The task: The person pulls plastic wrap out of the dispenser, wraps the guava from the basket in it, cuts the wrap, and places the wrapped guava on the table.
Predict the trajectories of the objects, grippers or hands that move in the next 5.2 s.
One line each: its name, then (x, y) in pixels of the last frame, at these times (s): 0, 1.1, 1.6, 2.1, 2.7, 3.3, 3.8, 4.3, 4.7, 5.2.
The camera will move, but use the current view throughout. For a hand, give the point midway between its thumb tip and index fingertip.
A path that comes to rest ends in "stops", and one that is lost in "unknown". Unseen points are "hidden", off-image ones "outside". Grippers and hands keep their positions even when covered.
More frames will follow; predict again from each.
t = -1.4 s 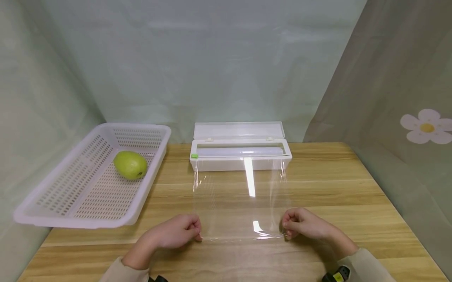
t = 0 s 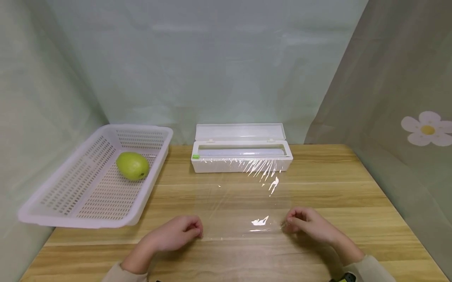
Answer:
left hand: (193, 232) (188, 216) (187, 220) (185, 230) (183, 211) (173, 191) (162, 175) (148, 159) (142, 151) (137, 141)

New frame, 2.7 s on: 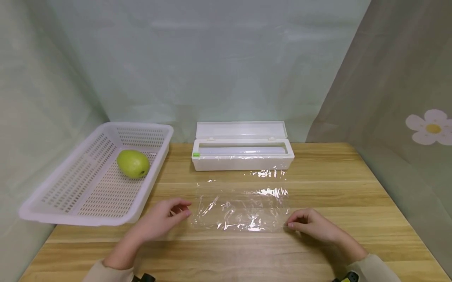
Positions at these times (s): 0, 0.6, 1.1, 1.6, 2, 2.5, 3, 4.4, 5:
left hand: (183, 210) (174, 189) (163, 174) (148, 157) (142, 149) (137, 139) (130, 133) (110, 132) (105, 137)

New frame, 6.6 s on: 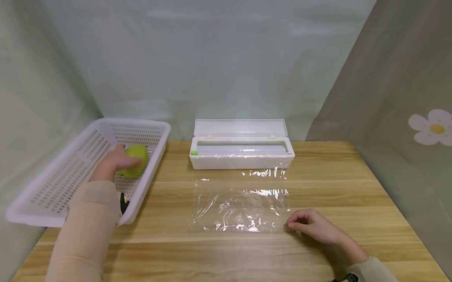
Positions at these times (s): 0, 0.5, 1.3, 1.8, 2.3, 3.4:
green guava: hidden hidden (133, 155) (127, 152) (124, 150) (128, 135)

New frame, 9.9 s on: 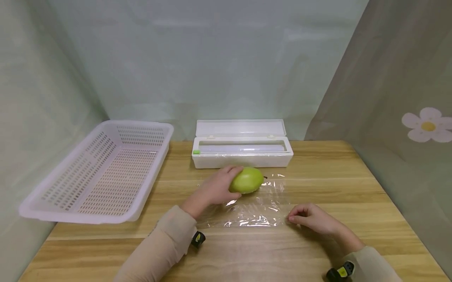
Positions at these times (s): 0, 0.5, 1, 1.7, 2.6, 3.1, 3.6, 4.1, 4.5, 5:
clear plastic wrap sheet: (242, 199) (242, 199) (242, 199) (242, 199) (244, 195) (245, 189) (245, 185) (244, 181) (243, 178) (242, 178)
left hand: (235, 182) (227, 184) (215, 191) (199, 222) (192, 218) (192, 208) (193, 195) (194, 181) (194, 173) (194, 169)
right hand: (282, 221) (282, 221) (282, 221) (282, 221) (285, 215) (290, 205) (291, 193) (286, 178) (280, 169) (272, 168)

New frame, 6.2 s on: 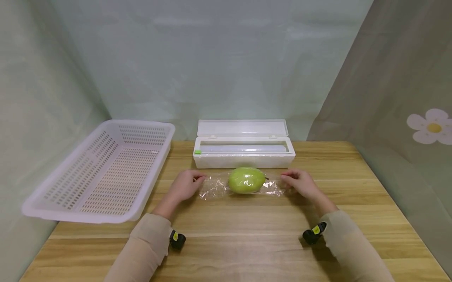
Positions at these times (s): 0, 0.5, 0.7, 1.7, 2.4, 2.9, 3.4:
left hand: (198, 177) (194, 176) (195, 175) (204, 181) (219, 178) (213, 176) (211, 175)
right hand: (274, 177) (277, 176) (278, 175) (277, 173) (277, 173) (281, 169) (241, 187)

